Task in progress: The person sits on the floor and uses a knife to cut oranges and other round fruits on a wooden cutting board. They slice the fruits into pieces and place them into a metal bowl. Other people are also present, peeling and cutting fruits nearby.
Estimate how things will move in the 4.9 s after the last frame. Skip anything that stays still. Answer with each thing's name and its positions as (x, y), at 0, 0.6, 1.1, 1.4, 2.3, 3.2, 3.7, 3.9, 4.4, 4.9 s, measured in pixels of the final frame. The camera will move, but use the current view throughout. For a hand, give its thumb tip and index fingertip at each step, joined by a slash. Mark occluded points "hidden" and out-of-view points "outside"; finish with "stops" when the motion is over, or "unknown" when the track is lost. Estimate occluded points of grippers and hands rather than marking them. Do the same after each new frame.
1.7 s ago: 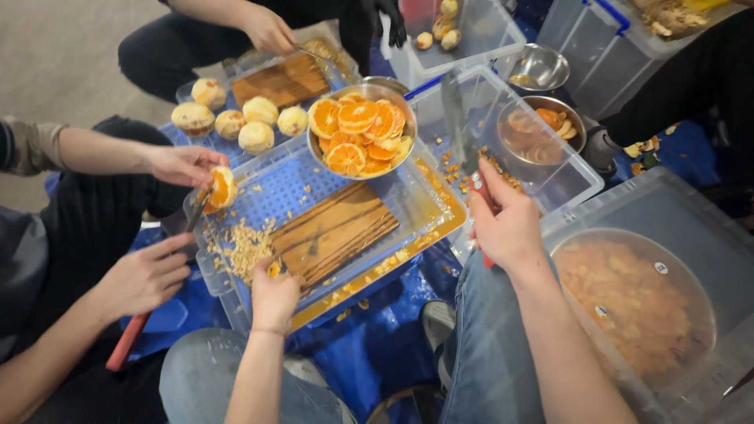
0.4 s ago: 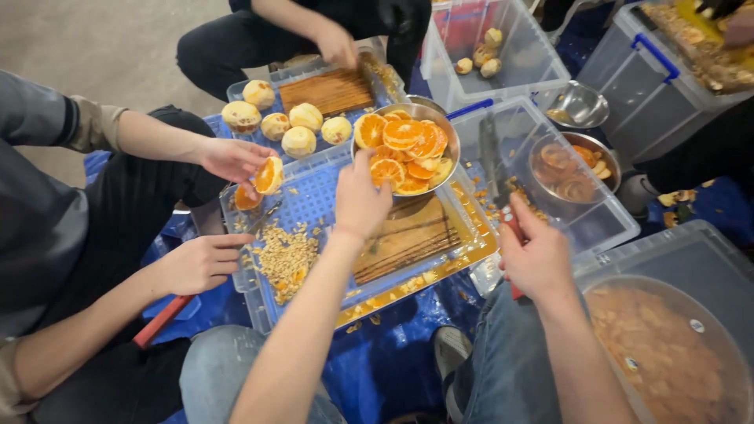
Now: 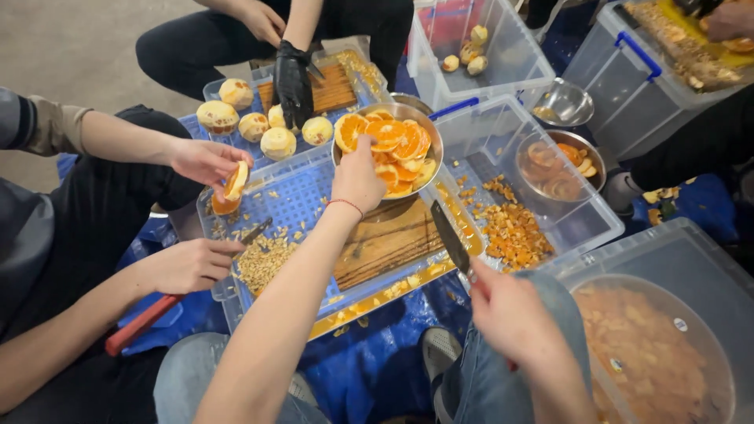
red-handled knife: (463, 261) (436, 291) (383, 291) (383, 292) (373, 300) (406, 297) (395, 293) (390, 300) (384, 292) (371, 288)
orange slice: (382, 175) (353, 258) (345, 257) (345, 257) (358, 257) (365, 259) (357, 257) stops
left hand: (370, 179)/(374, 145) (365, 269)/(345, 228) (360, 270)/(341, 225) (362, 269)/(336, 225) (347, 270)/(332, 225) (361, 268)/(370, 223) (369, 275)/(348, 226) (366, 275)/(351, 227) (355, 277)/(347, 227) (360, 276)/(343, 230)
right hand: (483, 296)/(469, 275) (453, 353)/(454, 306) (405, 347)/(399, 308) (402, 352)/(397, 314) (393, 362)/(386, 322) (426, 353)/(420, 315) (415, 355)/(410, 317) (411, 358)/(404, 321) (402, 351)/(397, 315) (389, 335)/(383, 298)

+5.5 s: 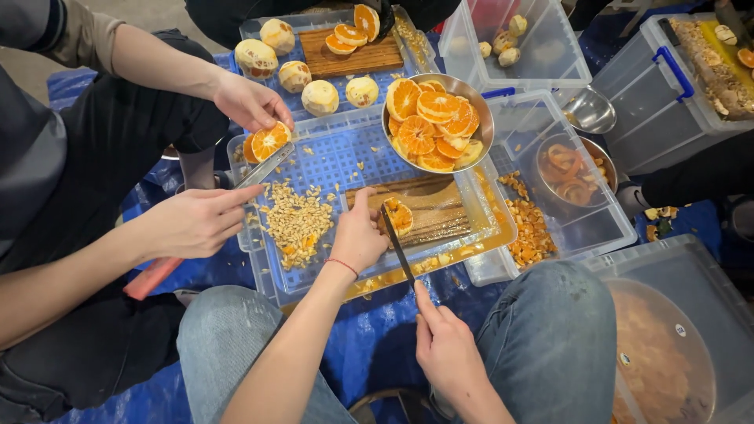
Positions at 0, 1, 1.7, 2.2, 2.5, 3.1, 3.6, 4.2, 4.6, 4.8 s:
red-handled knife: (404, 261) (409, 261) (396, 282) (417, 255) (446, 258) (425, 335) (436, 300) (428, 306) (469, 301) (457, 299)
orange slice: (396, 217) (398, 217) (396, 221) (442, 215) (442, 210) stops
left hand: (386, 237)/(376, 192) (380, 231)/(373, 191) (365, 210)/(350, 169) (367, 217)/(355, 185) (371, 225)/(361, 197) (376, 227)/(368, 201) (378, 229)/(369, 204) (395, 218)/(385, 198) (432, 153)/(426, 133) (429, 139)/(422, 108)
right hand: (422, 323)/(417, 286) (427, 316)/(420, 278) (413, 329)/(408, 289) (426, 301)/(427, 265) (448, 302)/(453, 269) (425, 381)/(434, 346) (436, 334)/(446, 301) (430, 349)/(436, 311) (457, 347)/(474, 314) (449, 351)/(462, 314)

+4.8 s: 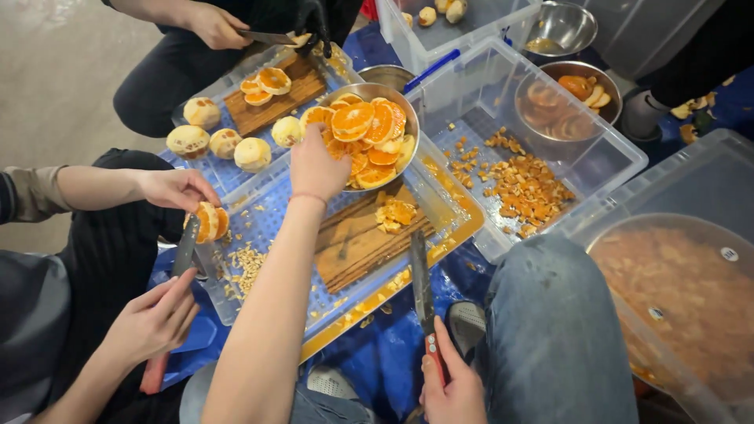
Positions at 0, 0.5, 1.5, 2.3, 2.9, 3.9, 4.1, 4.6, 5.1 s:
red-handled knife: (424, 309) (438, 306) (405, 310) (349, 283) (347, 295) (337, 293) (330, 281) (388, 282) (378, 270)
orange slice: (352, 120) (346, 108) (336, 221) (333, 252) (329, 251) (332, 247) (333, 246) (333, 242) (339, 240)
left hand: (343, 157)/(324, 129) (347, 119)/(340, 94) (326, 222)/(318, 199) (334, 278)/(307, 221) (322, 278)/(301, 225) (317, 277)/(296, 230) (317, 276)/(296, 229) (334, 267)/(308, 222) (339, 260)/(305, 220)
right hand: (426, 368)/(435, 322) (432, 369)/(443, 324) (407, 371)/(416, 321) (370, 334)/(362, 298) (375, 353)/(363, 316) (365, 349)/(354, 310) (357, 331)/(346, 293) (412, 345)/(405, 304) (411, 322)/(394, 281)

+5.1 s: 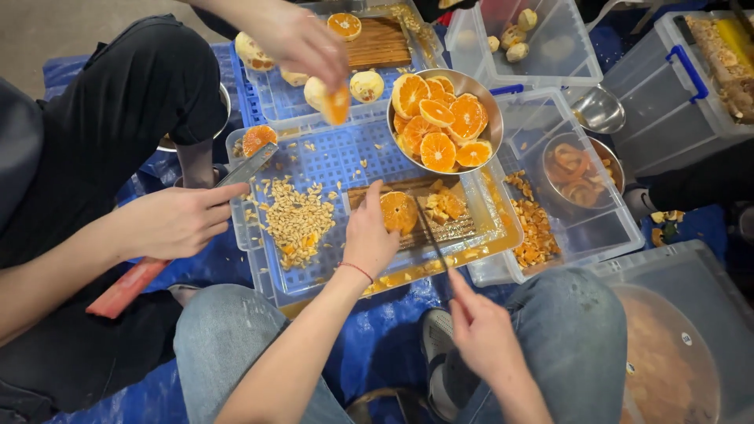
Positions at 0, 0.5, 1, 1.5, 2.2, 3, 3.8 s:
red-handled knife: (438, 253) (441, 247) (428, 260) (419, 260) (416, 262) (412, 266) (395, 254)
left hand: (393, 231)/(378, 182) (409, 228)/(400, 170) (376, 235)/(381, 171) (391, 245)/(386, 169) (390, 239)/(381, 171) (382, 240)/(368, 173) (378, 232)/(368, 175)
right hand: (457, 310)/(451, 268) (459, 300)/(453, 263) (447, 315)/(441, 278) (430, 322)/(430, 285) (429, 324)/(428, 287) (425, 329)/(424, 294) (408, 309)/(406, 275)

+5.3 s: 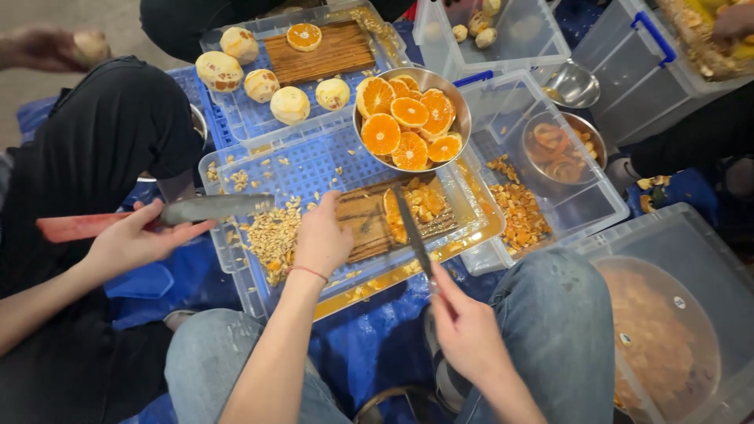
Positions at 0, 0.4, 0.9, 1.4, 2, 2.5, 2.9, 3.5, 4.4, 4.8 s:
red-handled knife: (422, 253) (427, 275) (387, 250) (406, 261) (429, 274) (398, 279) (374, 255) (367, 252) (404, 264) (406, 270)
pale orange end piece: hidden hidden hidden hidden (393, 165) (360, 227) stops
left hand: (340, 229)/(338, 195) (356, 218)/(341, 188) (330, 213)/(316, 183) (344, 213)/(338, 186) (382, 167)/(389, 162) (361, 241)/(351, 194) (356, 246)/(344, 196) (342, 235)/(330, 192) (372, 227)/(338, 200) (367, 246)/(357, 191)
right hand: (437, 303)/(434, 264) (447, 339)/(445, 301) (389, 294)/(389, 251) (352, 322)/(337, 281) (444, 344)/(445, 304) (417, 345)/(413, 306) (390, 310)/(385, 271) (384, 303)/(379, 264) (414, 331)/(418, 291) (426, 336)/(421, 298)

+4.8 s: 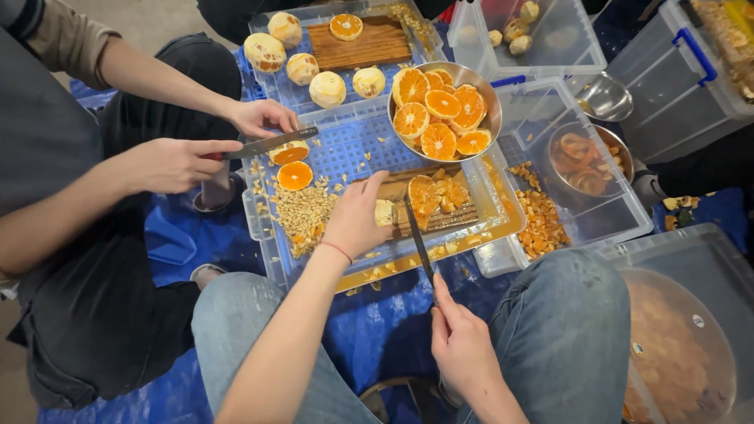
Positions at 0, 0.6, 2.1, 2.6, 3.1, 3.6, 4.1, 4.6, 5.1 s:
red-handled knife: (423, 253) (396, 235) (385, 233) (418, 245) (402, 259) (457, 244) (492, 240) (464, 254) (467, 247)
pale orange end piece: (383, 212) (382, 215) (386, 211) (383, 211) (384, 206) (414, 197) (420, 202) (421, 198) (443, 200)
left hand: (387, 229)/(383, 174) (379, 234)/(369, 181) (369, 225)/(362, 183) (368, 226)/(366, 183) (370, 223)/(367, 181) (394, 213)/(393, 178) (419, 230)/(405, 175) (406, 227)/(393, 180) (436, 163)/(433, 134)
right hand: (436, 318)/(435, 281) (411, 281)/(405, 247) (399, 283)/(396, 249) (429, 299)/(428, 266) (411, 286)/(410, 260) (464, 289)/(464, 251) (493, 291)/(502, 256) (456, 311)/(471, 275) (451, 306)/(474, 270)

